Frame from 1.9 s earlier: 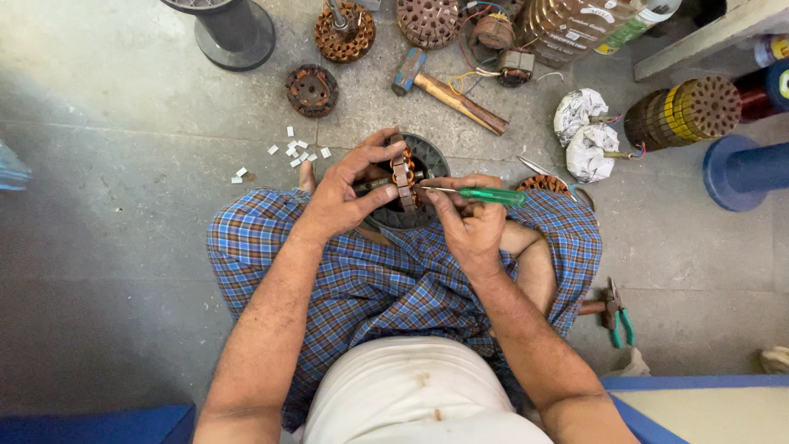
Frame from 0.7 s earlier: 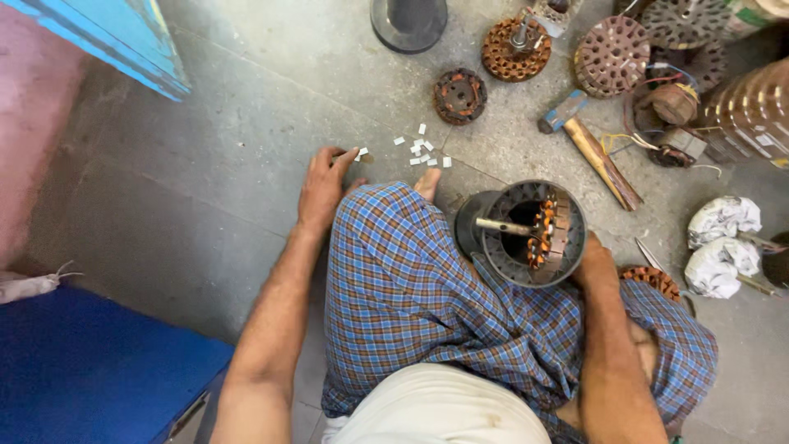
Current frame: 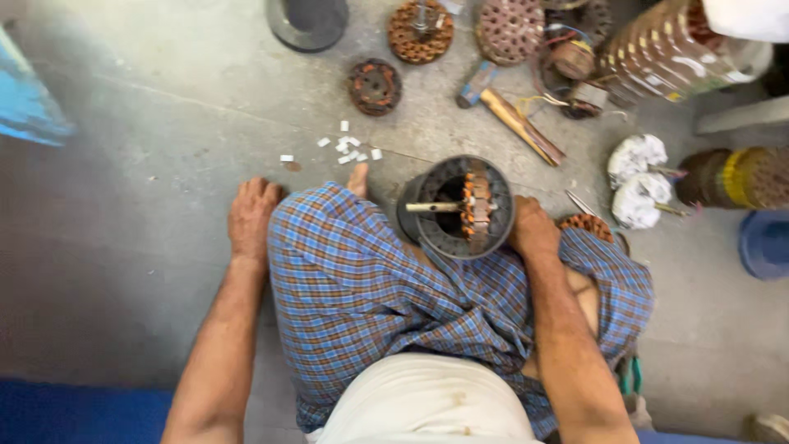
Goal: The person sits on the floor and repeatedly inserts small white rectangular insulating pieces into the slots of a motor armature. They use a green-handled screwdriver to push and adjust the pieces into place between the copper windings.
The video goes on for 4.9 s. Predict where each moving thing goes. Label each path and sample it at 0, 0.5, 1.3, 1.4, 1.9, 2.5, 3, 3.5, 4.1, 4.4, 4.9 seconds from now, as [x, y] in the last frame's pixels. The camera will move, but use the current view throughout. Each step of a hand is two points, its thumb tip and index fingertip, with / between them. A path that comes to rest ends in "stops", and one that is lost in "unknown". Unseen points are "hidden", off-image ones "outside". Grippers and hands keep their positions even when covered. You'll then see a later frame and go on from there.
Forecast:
small white insulating piece: hidden hidden [441, 312] [461, 316] [470, 312] [476, 307] [493, 208] [492, 209] [492, 207] hidden hidden
left hand: [282, 203]/[279, 194] [274, 243]/[273, 239] [454, 332]/[455, 323] [483, 340]/[484, 329] [492, 335]/[491, 318] [498, 324]/[490, 316] [490, 209]/[509, 156] [486, 222]/[506, 165] stops
right hand: [507, 215]/[516, 207] [513, 221]/[524, 203] [483, 338]/[489, 311] [482, 333]/[486, 316] [502, 332]/[509, 320] [504, 321]/[509, 310] [521, 225]/[525, 209] [513, 224]/[520, 213] [510, 226]/[514, 210] stops

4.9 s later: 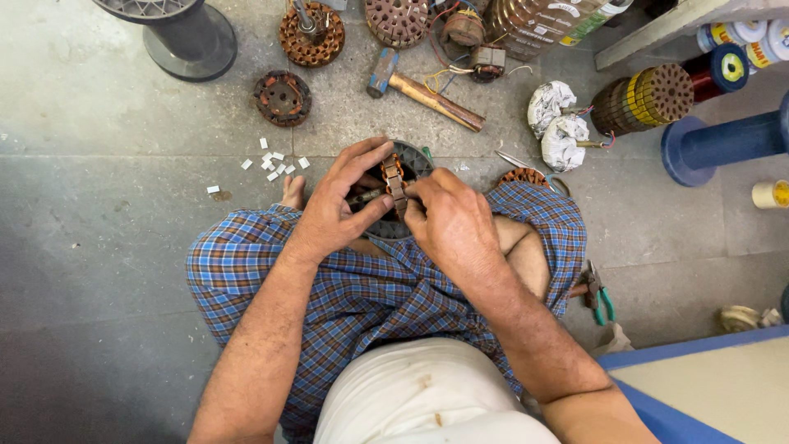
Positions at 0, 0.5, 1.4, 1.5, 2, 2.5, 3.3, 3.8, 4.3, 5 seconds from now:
green-handled screwdriver: [427, 153] [427, 153] [427, 153] [427, 153] [427, 153] [427, 153] [427, 153] hidden hidden [453, 153]
left hand: [390, 206]/[391, 147] [388, 207]/[390, 151] [389, 205]/[390, 153] [390, 207]/[391, 153] [392, 212]/[390, 153] [390, 211]/[388, 151] [386, 211]/[381, 203] [389, 205]/[381, 195] [381, 206]/[378, 184] [405, 235]/[396, 146]
right hand: [410, 204]/[412, 192] [413, 204]/[412, 188] [412, 206]/[407, 189] [414, 204]/[407, 187] [413, 211]/[406, 190] [411, 206]/[407, 188] [407, 205]/[401, 191] [408, 201]/[411, 173] [436, 167]/[440, 158] [444, 178]/[451, 161]

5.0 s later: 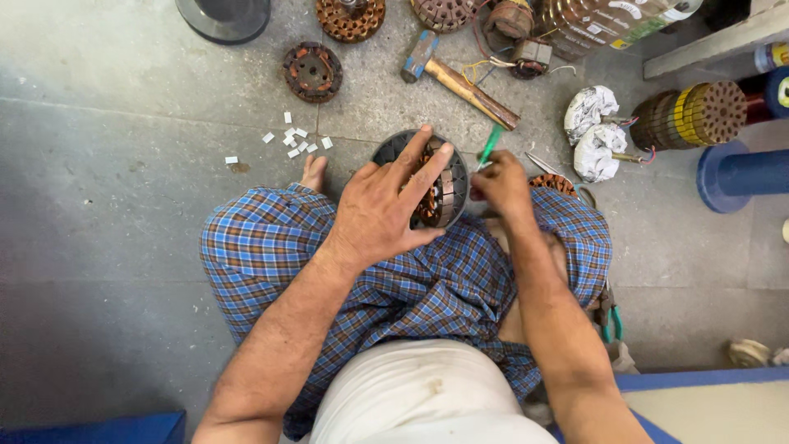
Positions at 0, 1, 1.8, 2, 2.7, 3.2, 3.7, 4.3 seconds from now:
copper-wound motor armature with shaft: [434, 187] [445, 184] [443, 182] [440, 182] [423, 182] [415, 180] [413, 181] [409, 183]
green-handled screwdriver: [486, 153] [516, 220] [497, 208] [530, 202] [525, 213] [492, 252] [494, 214] [507, 221]
left hand: [436, 236]/[447, 145] [442, 240]/[466, 144] [442, 235]/[464, 146] [440, 237]/[457, 144] [430, 230]/[420, 136] [420, 219]/[418, 137] [420, 220]/[419, 143] [418, 219]/[416, 144]
right hand: [472, 178]/[481, 161] [479, 218]/[501, 206] [467, 209]/[482, 195] [483, 204]/[510, 182] [487, 215]/[515, 198] [454, 231]/[480, 226] [455, 211]/[481, 199] [460, 216]/[491, 209]

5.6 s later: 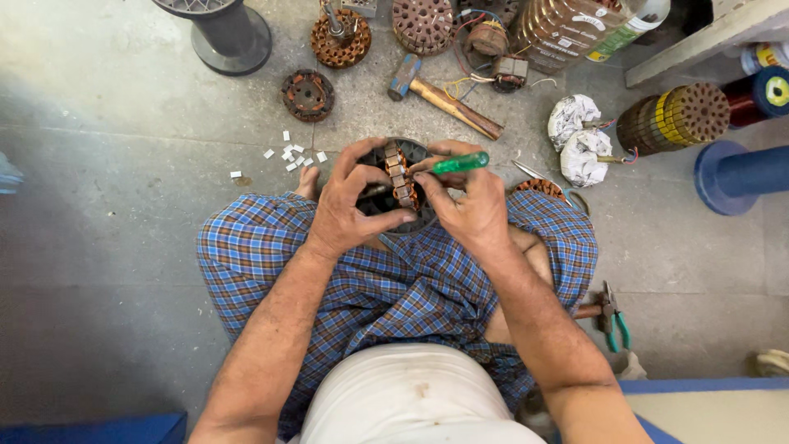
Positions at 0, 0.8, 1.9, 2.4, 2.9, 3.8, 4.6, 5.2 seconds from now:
green-handled screwdriver: [449, 166] [450, 131] [492, 146] hidden hidden [464, 165] stops
small white insulating piece: [235, 174] [235, 174] hidden hidden [230, 162] [422, 257] [454, 283] [445, 245]
left hand: [410, 220]/[384, 179] [412, 222]/[382, 198] [248, 156]/[249, 141] [228, 170]/[232, 152] [233, 168]/[237, 160] [414, 266]/[421, 239] [446, 295]/[443, 283] [438, 262]/[440, 240]
right hand: [422, 178]/[437, 147] [423, 165]/[436, 124] [475, 173]/[488, 149] [453, 186]/[464, 171] [453, 185]/[460, 167] [428, 270]/[427, 255] [457, 290]/[459, 280] [447, 254]/[451, 235]

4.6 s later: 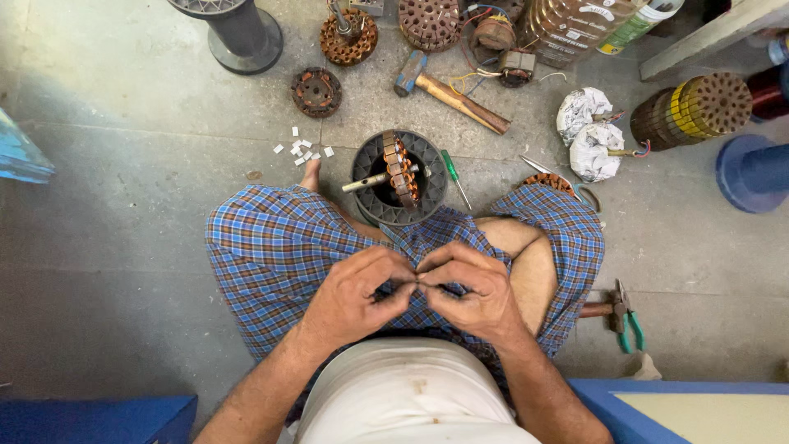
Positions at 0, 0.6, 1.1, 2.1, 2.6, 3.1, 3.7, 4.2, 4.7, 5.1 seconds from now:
small white insulating piece: [417, 279] [408, 241] [400, 246] [390, 179] [392, 184] [392, 187] [392, 187] [393, 189] hidden hidden
left hand: [411, 291]/[407, 279] [403, 257]/[404, 236] [397, 256]/[395, 241] [403, 223]/[380, 133] [379, 203]/[382, 137] [380, 200]/[385, 141] [382, 201]/[385, 141] [381, 202]/[371, 194] [378, 198]/[371, 189] [380, 196]/[374, 185]
right hand: [426, 287]/[426, 277] [417, 251]/[420, 232] [413, 255]/[413, 238] [405, 190]/[401, 174] [405, 194]/[401, 177] [404, 198]/[397, 177] [403, 201]/[397, 183] [406, 196]/[404, 182] [401, 196]/[400, 183] [390, 192]/[396, 167]

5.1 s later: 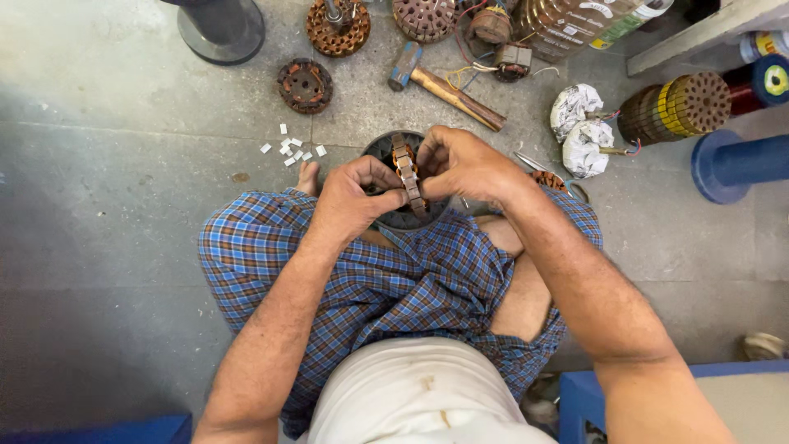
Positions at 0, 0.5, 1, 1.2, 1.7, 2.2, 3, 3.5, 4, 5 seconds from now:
green-handled screwdriver: [465, 202] [472, 177] [477, 160] [478, 154] [506, 194] [475, 182] [473, 204] [463, 179] [475, 146] [487, 147]
left hand: [405, 196]/[398, 184] [378, 179]/[384, 154] [436, 228]/[405, 132] [429, 217]/[401, 130] [408, 207]/[403, 135] [408, 208]/[410, 143] [408, 208]/[410, 142] [426, 223]/[403, 193] [427, 222]/[397, 198] [289, 155]/[288, 137]
right hand: [416, 192]/[420, 165] [472, 182]/[475, 167] [466, 190]/[474, 181] [470, 182]/[478, 170] [460, 201]/[490, 179] [435, 196]/[466, 174] [434, 206]/[449, 192] [436, 190]/[450, 158] [438, 178]/[457, 137] [477, 181]/[486, 155]

